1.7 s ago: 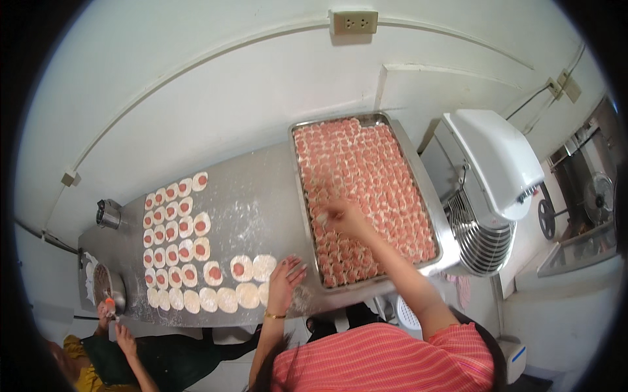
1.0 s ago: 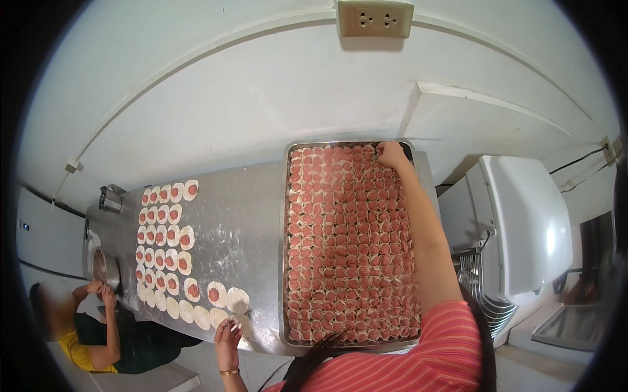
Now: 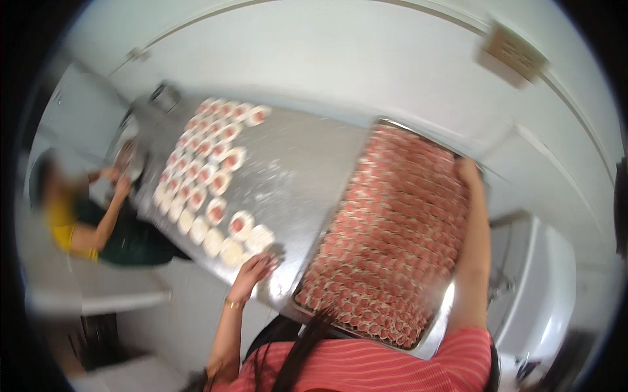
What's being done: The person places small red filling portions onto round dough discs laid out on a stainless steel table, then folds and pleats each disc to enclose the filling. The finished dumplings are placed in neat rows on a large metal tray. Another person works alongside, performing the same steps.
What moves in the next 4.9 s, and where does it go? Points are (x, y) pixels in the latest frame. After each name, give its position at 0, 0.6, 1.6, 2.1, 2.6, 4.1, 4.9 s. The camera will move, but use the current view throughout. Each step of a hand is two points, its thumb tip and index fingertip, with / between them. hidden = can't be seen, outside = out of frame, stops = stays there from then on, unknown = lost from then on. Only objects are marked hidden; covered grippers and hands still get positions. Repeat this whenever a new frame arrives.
dough disc with red filling: (220, 182) (225, 182) (274, 283) (272, 288) (271, 287) (272, 291) (261, 284)
left hand: (262, 262)/(267, 257) (217, 193)/(214, 194) (262, 277)/(271, 271) (265, 284)/(270, 277) (261, 288)/(264, 281) (272, 294)/(269, 285) (264, 273)/(273, 275)
right hand: (452, 164)/(452, 167) (471, 164)/(467, 153) (284, 288)/(284, 285) (279, 294)/(281, 286) (281, 296)/(283, 284) (280, 297)/(275, 285) (259, 294)/(259, 281)

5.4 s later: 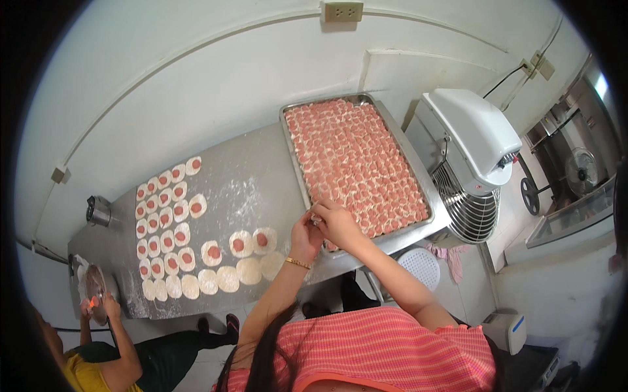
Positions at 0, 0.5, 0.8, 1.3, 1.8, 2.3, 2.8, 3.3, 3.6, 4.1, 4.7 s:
dough disc with red filling: (316, 219) (373, 102) (363, 96) (363, 96) (353, 102) (346, 103) (344, 105) (344, 105) (344, 105) hidden hidden
left hand: (308, 211)/(316, 206) (327, 120)/(329, 113) (341, 107)/(341, 103) (345, 108)/(339, 111) (344, 107)/(340, 111) (346, 106)/(342, 111) (338, 99)/(336, 97) (303, 140)/(305, 132) (291, 181)/(291, 172) (225, 239)/(223, 238) (190, 262)/(191, 265)
right hand: (320, 222)/(313, 211) (370, 110)/(371, 103) (361, 104)/(361, 98) (358, 101)/(359, 98) (351, 107)/(351, 105) (345, 109)/(346, 106) (347, 110)/(347, 106) (346, 110)/(345, 111) (341, 110)/(347, 111) (360, 95)/(359, 92) (369, 170)/(361, 164)

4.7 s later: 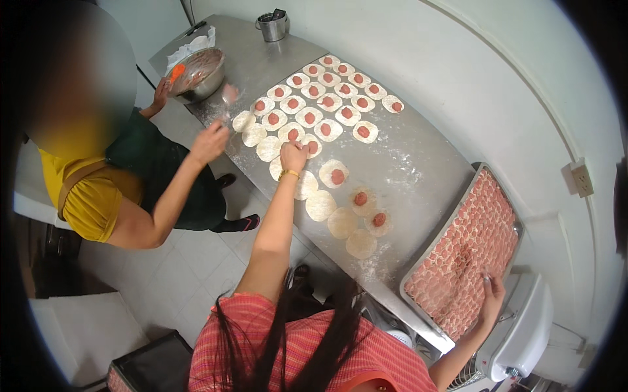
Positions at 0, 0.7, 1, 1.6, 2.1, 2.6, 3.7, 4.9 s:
dough disc with red filling: (311, 147) (381, 247) (372, 260) (370, 258) (369, 262) (376, 261) (369, 266) (373, 262)
left hand: (304, 147)/(300, 149) (370, 234)/(381, 235) (365, 247)/(370, 237) (361, 249)/(371, 240) (362, 258)/(367, 253) (365, 261)/(369, 252) (362, 270)/(362, 260) (367, 265)/(369, 256)
right hand: (485, 279)/(486, 270) (387, 253)/(386, 249) (379, 265)/(375, 267) (379, 267)/(383, 263) (375, 269)/(380, 262) (376, 272)/(386, 260) (376, 275)/(377, 263) (376, 269)/(381, 258)

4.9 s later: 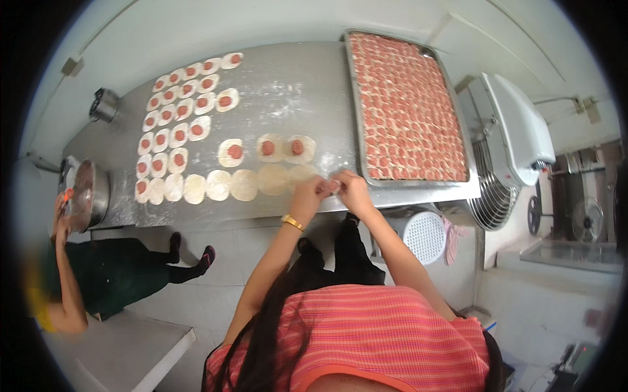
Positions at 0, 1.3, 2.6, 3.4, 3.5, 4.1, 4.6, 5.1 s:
dough disc with red filling: (333, 186) (441, 70) (413, 59) (411, 57) (411, 58) (411, 60) (410, 59) (412, 51)
dough disc with red filling: (178, 161) (172, 164) (309, 111) (312, 113) (310, 113) (322, 108) (336, 101) (346, 109)
left hand: (331, 194)/(326, 185) (161, 177)/(161, 168) (275, 138)/(277, 131) (280, 139)/(278, 135) (278, 139)/(277, 135) (287, 135)/(287, 134) (300, 130)/(302, 124) (309, 127)/(316, 123)
right hand: (342, 189)/(335, 177) (440, 74)/(438, 64) (416, 62)/(409, 59) (414, 57)/(408, 56) (413, 57)/(409, 58) (412, 59)/(410, 61) (412, 59)/(410, 60) (425, 49)/(422, 45)

